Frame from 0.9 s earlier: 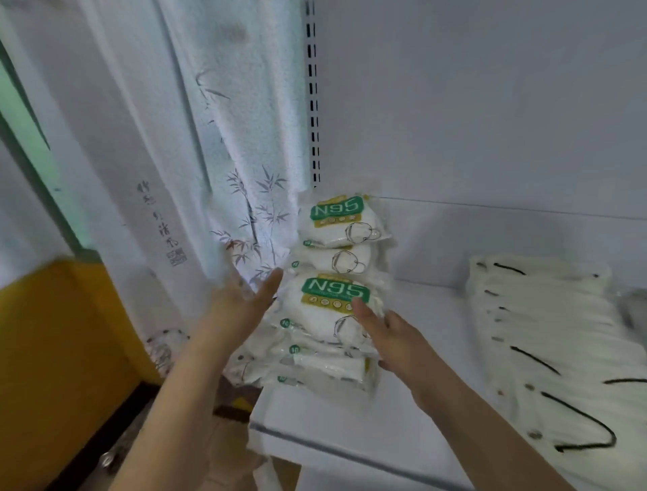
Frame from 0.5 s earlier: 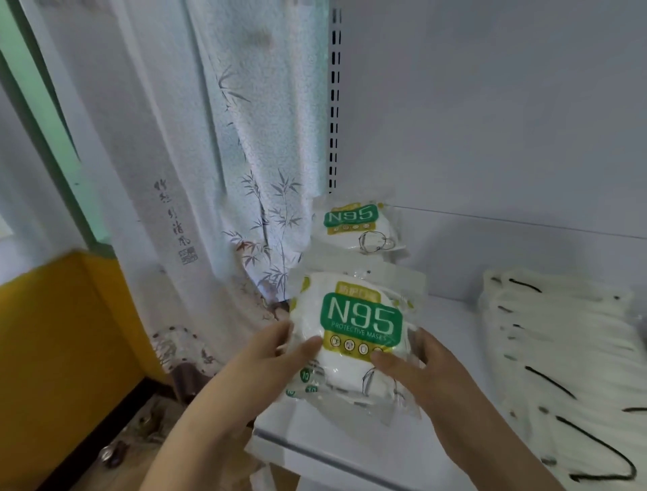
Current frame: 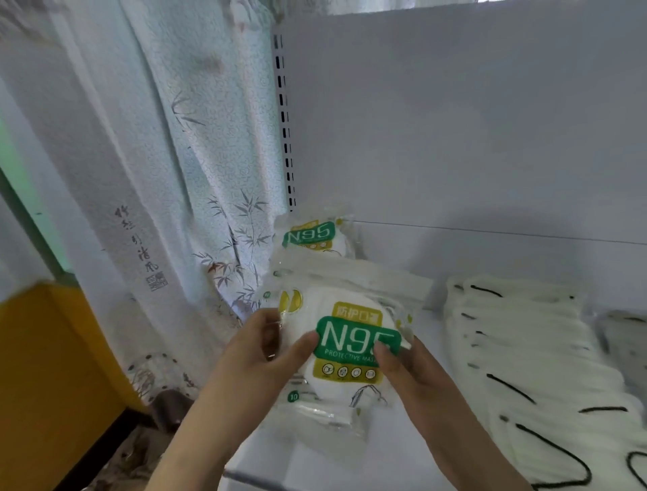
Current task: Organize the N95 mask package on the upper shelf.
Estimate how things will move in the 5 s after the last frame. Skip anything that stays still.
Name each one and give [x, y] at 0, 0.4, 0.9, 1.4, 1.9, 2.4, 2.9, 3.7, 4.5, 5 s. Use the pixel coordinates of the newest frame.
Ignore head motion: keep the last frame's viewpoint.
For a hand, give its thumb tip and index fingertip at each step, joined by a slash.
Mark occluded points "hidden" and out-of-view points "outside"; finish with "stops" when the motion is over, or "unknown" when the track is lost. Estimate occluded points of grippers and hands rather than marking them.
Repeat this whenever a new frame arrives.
N95 mask package: [349, 339] [434, 297] [450, 251] [436, 296] hidden hidden hidden hidden hidden hidden
N95 mask package: [355, 315] [383, 282] [383, 250] [422, 259] [418, 278] [404, 277] stops
N95 mask package: [321, 407] [321, 407] [321, 407] [321, 407] [321, 407] [329, 379] [423, 304] [411, 327] hidden hidden
N95 mask package: hidden hidden hidden hidden hidden hidden [317, 384] [263, 310] hidden hidden
N95 mask package: hidden hidden hidden hidden hidden hidden hidden [307, 385] [394, 363] [384, 360]
N95 mask package: [313, 239] [313, 239] [313, 239] [313, 239] [313, 239] [313, 239] [313, 239] [313, 239] [313, 239] [314, 268]
left hand: [318, 333]/[305, 319] [395, 280]/[398, 277] [359, 249]/[372, 247] [413, 243]/[415, 225] [411, 240]/[402, 206] [309, 370]/[290, 354] [321, 319]/[274, 302] [301, 385]/[263, 377] [314, 324]/[308, 316] [315, 270]/[306, 282]
right hand: [375, 349]/[370, 327] [454, 302]/[449, 307] [474, 252]/[470, 260] [449, 231]/[467, 185] [429, 277]/[449, 279] [329, 377]/[349, 315] [431, 325]/[423, 310] [388, 345]/[396, 342] [407, 341]/[442, 307] [323, 283]/[338, 289]

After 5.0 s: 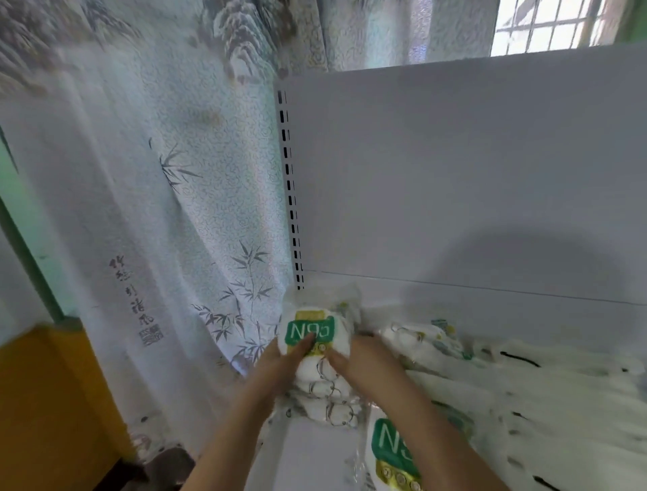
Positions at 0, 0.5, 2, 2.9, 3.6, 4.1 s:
N95 mask package: [399, 450] [399, 450] [440, 416] [430, 405] [414, 413] [418, 421]
N95 mask package: [315, 336] [286, 381] [316, 381] [315, 379] [318, 382] [317, 389]
left hand: [317, 335]/[307, 345] [291, 361]/[272, 300] [325, 395]/[302, 342] [327, 399]/[295, 334] [326, 379]/[311, 331] [328, 377]/[292, 317]
right hand: [326, 350]/[344, 355] [316, 369]/[366, 301] [439, 416]/[482, 384] [423, 411]/[475, 366] [375, 378]/[449, 344] [401, 355]/[463, 341]

